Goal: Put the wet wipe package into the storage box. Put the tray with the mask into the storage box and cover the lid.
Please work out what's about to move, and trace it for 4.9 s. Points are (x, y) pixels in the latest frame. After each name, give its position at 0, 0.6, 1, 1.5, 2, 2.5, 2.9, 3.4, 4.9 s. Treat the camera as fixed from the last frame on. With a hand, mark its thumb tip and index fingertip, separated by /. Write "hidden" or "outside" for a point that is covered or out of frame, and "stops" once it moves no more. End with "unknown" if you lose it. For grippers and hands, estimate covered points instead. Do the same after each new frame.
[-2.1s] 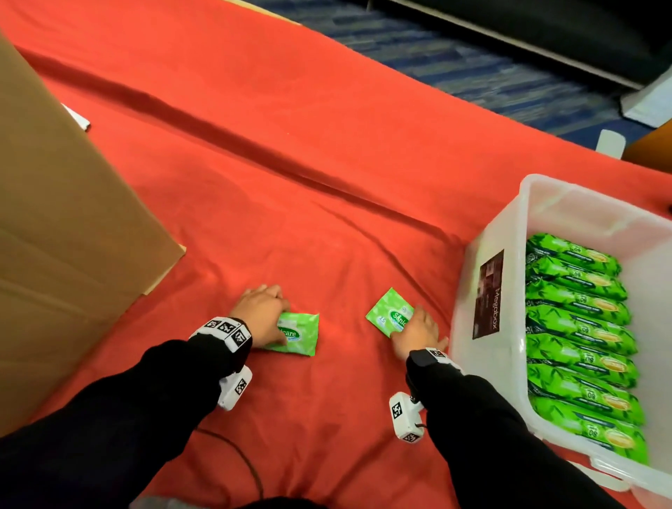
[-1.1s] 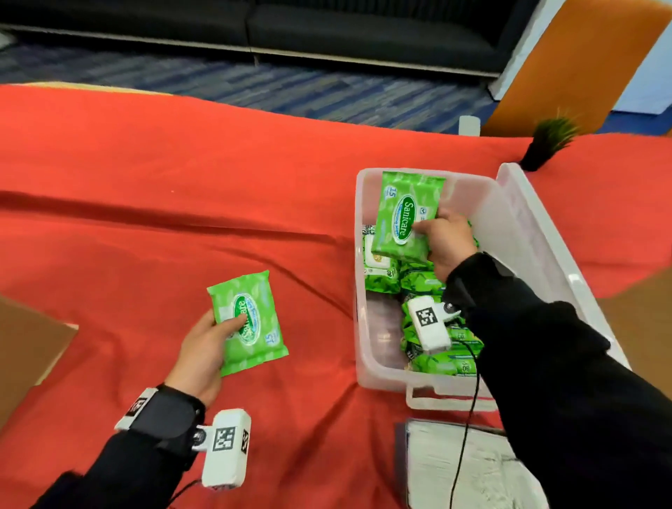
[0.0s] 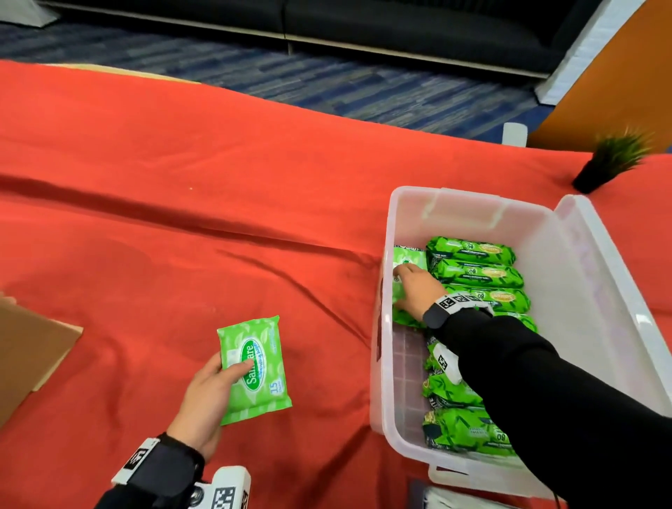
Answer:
green Sanicare wet wipe pack: (253, 368) (332, 310) (439, 243) (413, 273) (405, 272) (410, 274) stops
green Sanicare wet wipe pack: (408, 269) (410, 281) (411, 296) hidden hidden hidden hidden hidden hidden
dark tray of white masks: (457, 500) (457, 500) (457, 500) (457, 500) (457, 500) (457, 500) outside outside (428, 368)
left hand: (252, 365)/(254, 349) (326, 325)/(324, 293) (343, 312)/(346, 309) (406, 368)/(410, 361) (408, 368)/(413, 359) (392, 428)/(388, 422) outside/(432, 496) outside/(441, 508) (401, 424)/(394, 369)
right hand: (401, 302)/(397, 277) (356, 281)/(352, 286) (450, 243)/(456, 244) (422, 270)/(433, 271) (406, 290)/(390, 261) (444, 309)/(440, 301) outside outside/(489, 499) (395, 358)/(427, 353)

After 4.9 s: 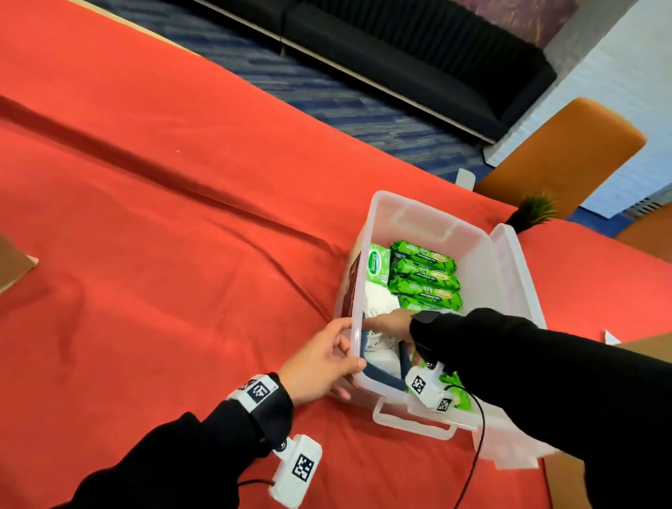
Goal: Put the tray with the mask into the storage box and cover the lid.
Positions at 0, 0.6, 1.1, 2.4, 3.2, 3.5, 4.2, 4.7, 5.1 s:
dark tray of white masks: (382, 338) (378, 330) (376, 331) (463, 365) hidden hidden hidden hidden hidden
translucent plastic lid: (522, 289) (522, 289) (522, 289) (517, 365) (442, 304) (439, 307) (433, 306) (367, 270) (365, 282)
clear plastic storage box: (430, 315) (430, 315) (430, 315) (430, 315) (430, 315) (432, 329) (429, 325) (368, 288) (367, 298)
left hand: (365, 363)/(363, 325) (364, 364)/(357, 322) (366, 364)/(359, 322) (585, 387)/(565, 354) (380, 334)/(365, 305) (388, 283)/(359, 260) (373, 246)/(372, 253) (337, 320)/(316, 312) (348, 340)/(327, 339)
right hand: (360, 322)/(383, 326) (386, 385)/(413, 368) (378, 393)/(403, 373) (500, 404)/(486, 412) (511, 355)/(511, 339) (520, 364)/(502, 367) (527, 336)/(513, 350) (448, 230)/(459, 240) (446, 228)/(445, 233)

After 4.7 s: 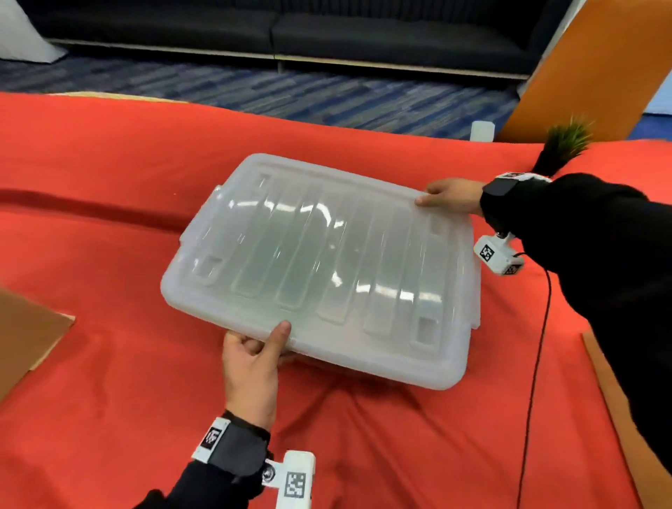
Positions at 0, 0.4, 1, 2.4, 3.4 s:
clear plastic storage box: (328, 283) (334, 294) (331, 308) (324, 305) (324, 305)
left hand: (283, 325)/(265, 320) (306, 342)/(291, 344) (249, 255)/(236, 246) (219, 268)/(228, 278) (253, 305)/(238, 258)
right hand: (414, 200)/(428, 208) (412, 198)/(417, 203) (457, 275)/(444, 283) (428, 295)/(446, 270) (413, 319)/(431, 291)

